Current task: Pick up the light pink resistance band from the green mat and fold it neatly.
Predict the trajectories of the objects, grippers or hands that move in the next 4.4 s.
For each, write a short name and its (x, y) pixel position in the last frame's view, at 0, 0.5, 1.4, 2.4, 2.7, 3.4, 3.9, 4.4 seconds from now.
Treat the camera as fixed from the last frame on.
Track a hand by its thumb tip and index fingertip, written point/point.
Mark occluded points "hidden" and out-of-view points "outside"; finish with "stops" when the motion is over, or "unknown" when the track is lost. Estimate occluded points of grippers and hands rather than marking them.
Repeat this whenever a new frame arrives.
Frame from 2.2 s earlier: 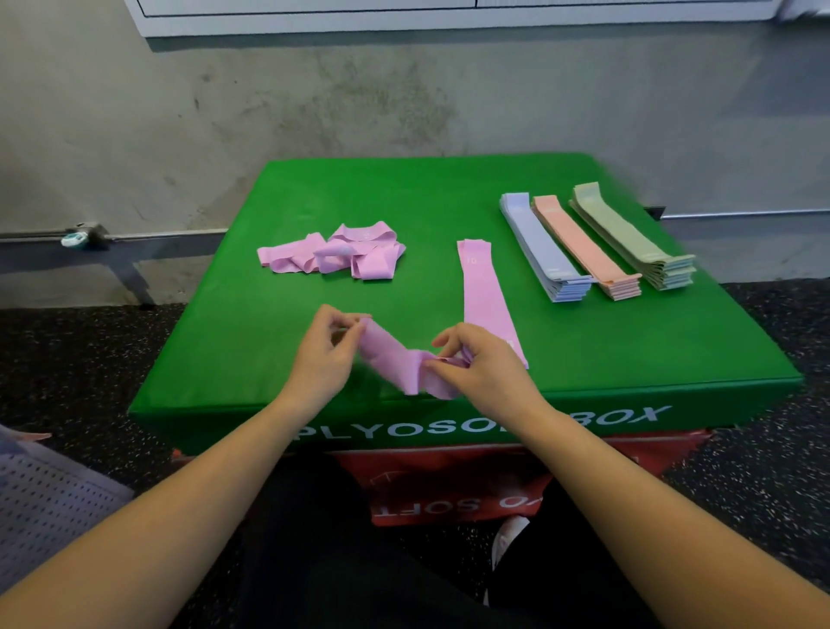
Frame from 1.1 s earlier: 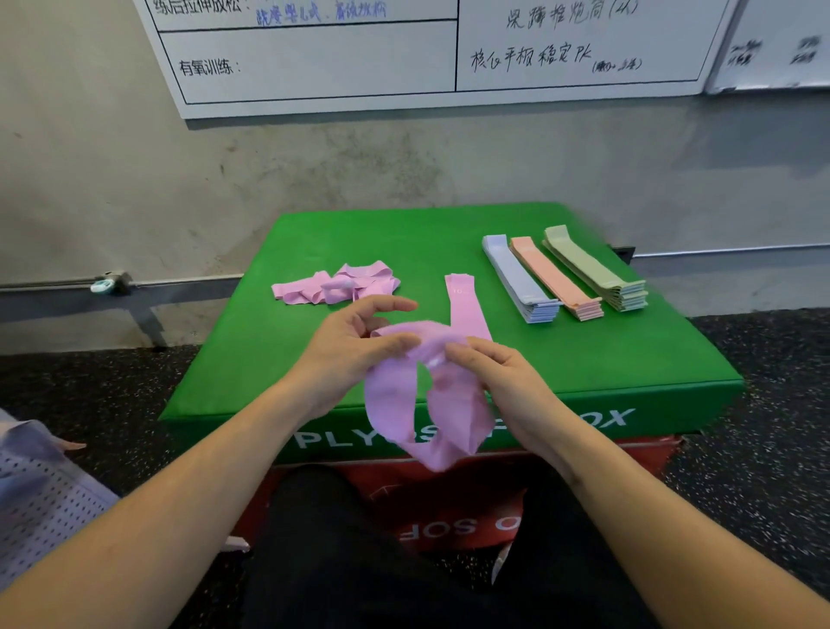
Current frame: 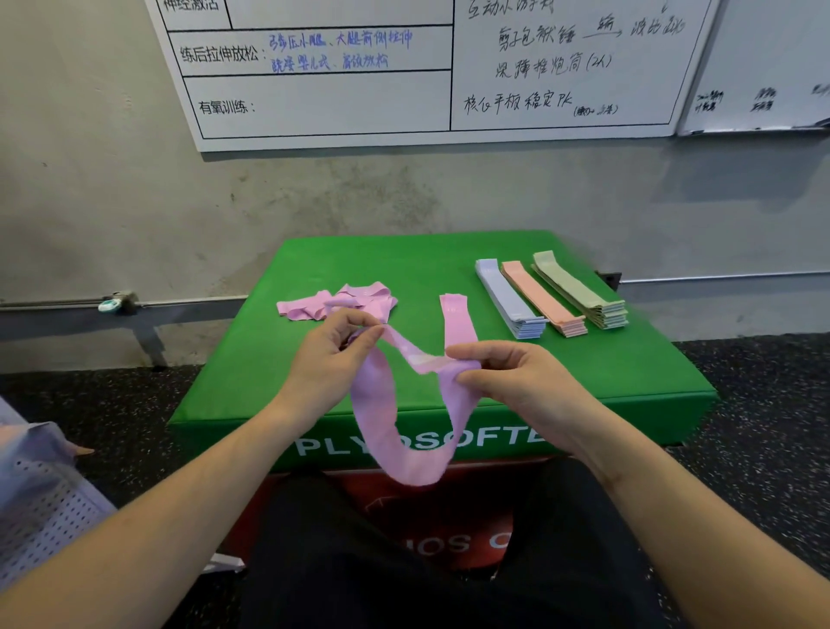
light pink resistance band: (396, 415) (423, 447) (461, 471) (455, 388) (459, 338) stops
left hand: (379, 333)/(382, 330) (398, 376)/(401, 376) (470, 385)/(490, 379) (452, 329)/(472, 316) (447, 269)/(456, 261) (452, 282)/(450, 279) (451, 294)/(442, 288) (456, 343)/(450, 343)
right hand: (459, 383)/(447, 358) (467, 371)/(456, 370) (472, 375)/(477, 368) (458, 321)/(464, 312) (461, 373)/(457, 362) (464, 365)/(463, 339) (462, 367)/(461, 361) (490, 359)/(488, 348)

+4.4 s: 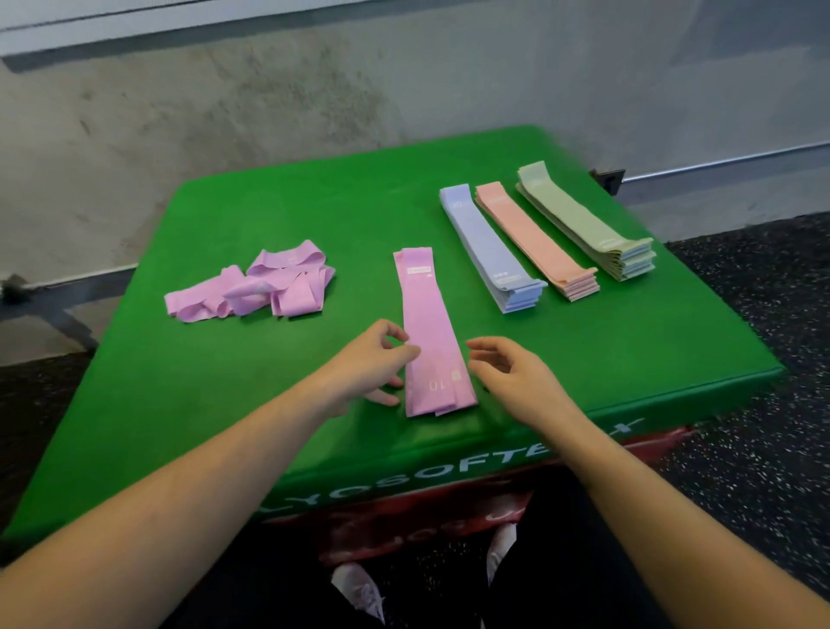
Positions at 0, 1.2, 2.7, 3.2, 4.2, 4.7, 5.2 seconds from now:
light pink resistance band: (429, 332) (430, 327) (457, 333) stops
light pink resistance band: (280, 270) (280, 270) (260, 278) (239, 291) (296, 324) (345, 360) (358, 377)
stack of flat pink bands: (429, 340) (431, 334) (460, 339) stops
left hand: (417, 344)/(410, 339) (421, 361)/(424, 364) (232, 322)/(214, 287) (262, 324)/(219, 279) (283, 381)/(275, 357) (296, 365)/(300, 344) (299, 324)/(307, 306)
right hand: (468, 364)/(465, 346) (464, 372)/(454, 353) (244, 285)/(265, 260) (213, 282)/(203, 286) (290, 237)/(299, 257) (299, 278)/(294, 288) (319, 299)/(312, 312)

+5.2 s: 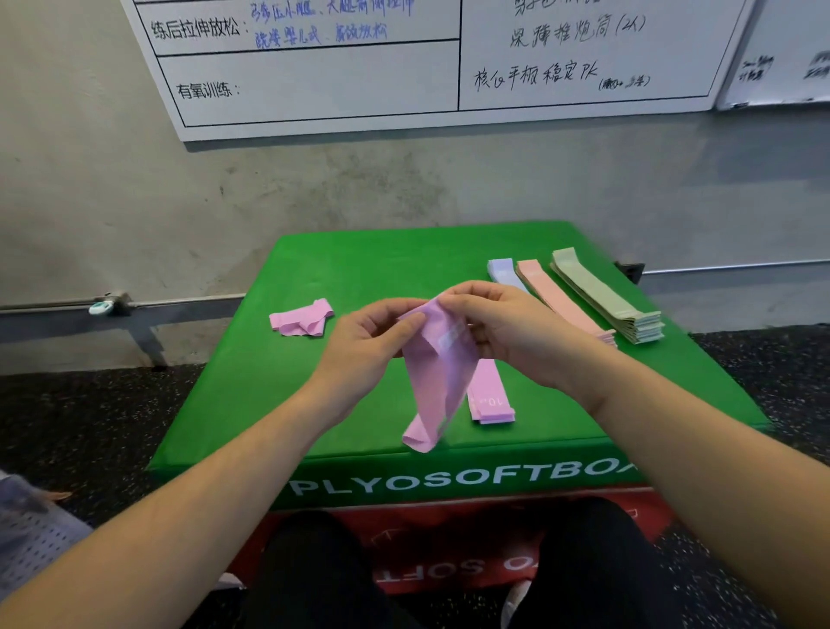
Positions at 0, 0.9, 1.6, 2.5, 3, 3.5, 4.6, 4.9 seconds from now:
light pink resistance band: (438, 370) (463, 377) (491, 370) (474, 320) (483, 328) (483, 350) (483, 357) (470, 338)
left hand: (419, 319)/(429, 307) (435, 271)/(450, 283) (473, 294)/(487, 292) (440, 242)/(447, 239) (456, 263)/(457, 259) (467, 297)/(468, 296) (458, 310)/(457, 295) (429, 307)/(435, 301)
right hand: (438, 303)/(433, 310) (460, 289)/(474, 282) (483, 292)/(495, 287) (489, 369)/(491, 384) (502, 389)/(502, 385) (490, 401)/(489, 401) (494, 409)/(493, 409) (490, 377)/(486, 380)

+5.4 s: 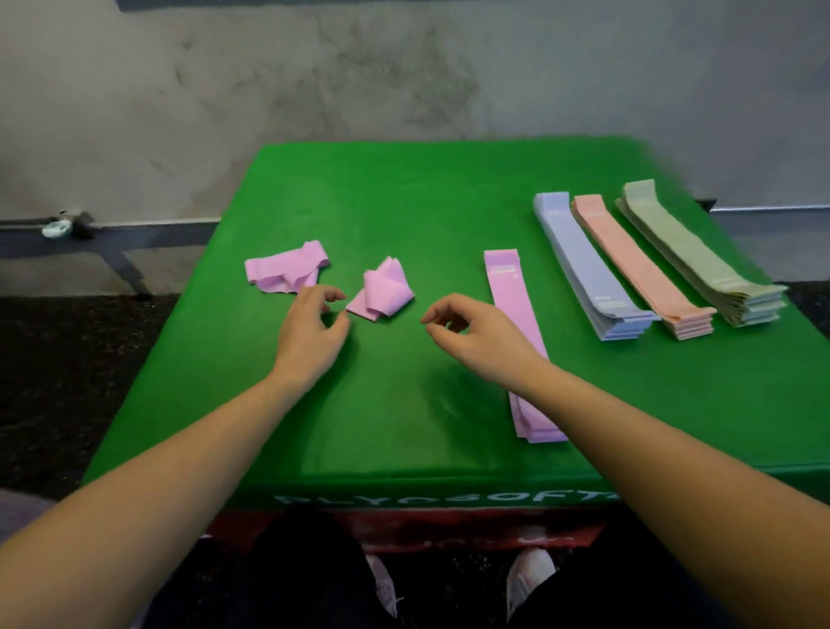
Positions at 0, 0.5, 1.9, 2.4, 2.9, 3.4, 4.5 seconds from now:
light pink resistance band: (383, 291) (377, 290) (429, 370) (447, 358) (509, 396) (522, 447) (544, 367)
left hand: (346, 314)/(342, 297) (354, 317)/(350, 301) (379, 394)/(370, 361) (399, 342)/(374, 290) (495, 337)/(481, 283) (547, 375)/(530, 308) (562, 265)/(588, 256)
right hand: (430, 329)/(423, 324) (375, 300)/(376, 298) (474, 387)/(459, 372) (501, 399)/(504, 384) (520, 418)/(515, 402) (575, 343)/(569, 336) (568, 342)/(550, 328)

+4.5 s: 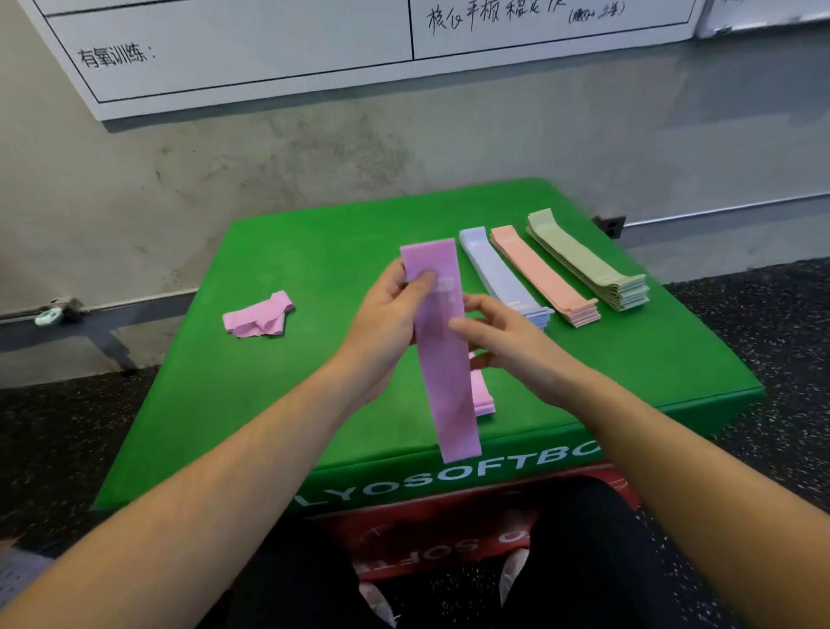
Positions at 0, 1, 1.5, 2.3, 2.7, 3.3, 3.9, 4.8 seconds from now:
light pink resistance band: (444, 350) (454, 338) (455, 348) (437, 317) stops
light pink resistance band: (258, 316) (258, 316) (258, 316) (258, 316) (258, 316) (254, 317) (299, 342) (378, 382)
left hand: (431, 275)/(445, 266) (432, 275)/(434, 272) (420, 291)/(424, 281) (354, 313)/(360, 303) (246, 354)/(248, 340) (237, 352)/(229, 336) (293, 367)/(290, 342) (368, 370)/(379, 388)
right hand: (444, 325)/(441, 321) (469, 378)/(470, 378) (491, 406)/(477, 387) (447, 355)/(447, 364) (333, 347)/(334, 349) (260, 324)/(270, 320) (318, 316)/(317, 310) (397, 343)/(393, 358)

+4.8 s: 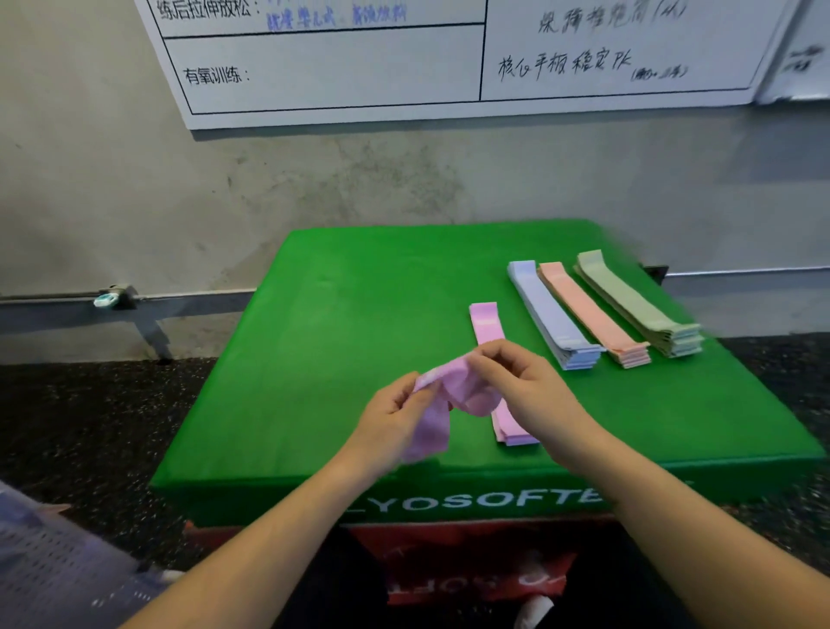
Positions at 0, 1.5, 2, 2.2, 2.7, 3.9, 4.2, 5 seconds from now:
light pink resistance band: (444, 396) (499, 452) (511, 450) (516, 446) (525, 427) (520, 349) (509, 348) (501, 380)
stack of flat pink bands: (490, 335) (490, 335) (490, 335) (490, 335) (490, 335) (490, 335) (490, 335) (503, 380)
left hand: (438, 382)/(441, 402) (505, 370)/(505, 379) (514, 378)/(507, 387) (509, 370)/(507, 381) (548, 377)/(537, 361) (502, 250)/(508, 256) (499, 263)/(500, 264) (488, 316)/(483, 300)
right hand: (469, 360)/(464, 374) (517, 393)/(509, 378) (532, 369)/(511, 364) (530, 385)/(519, 374) (545, 351)/(528, 345) (540, 420)/(544, 396) (524, 407)/(532, 384) (515, 412)/(532, 406)

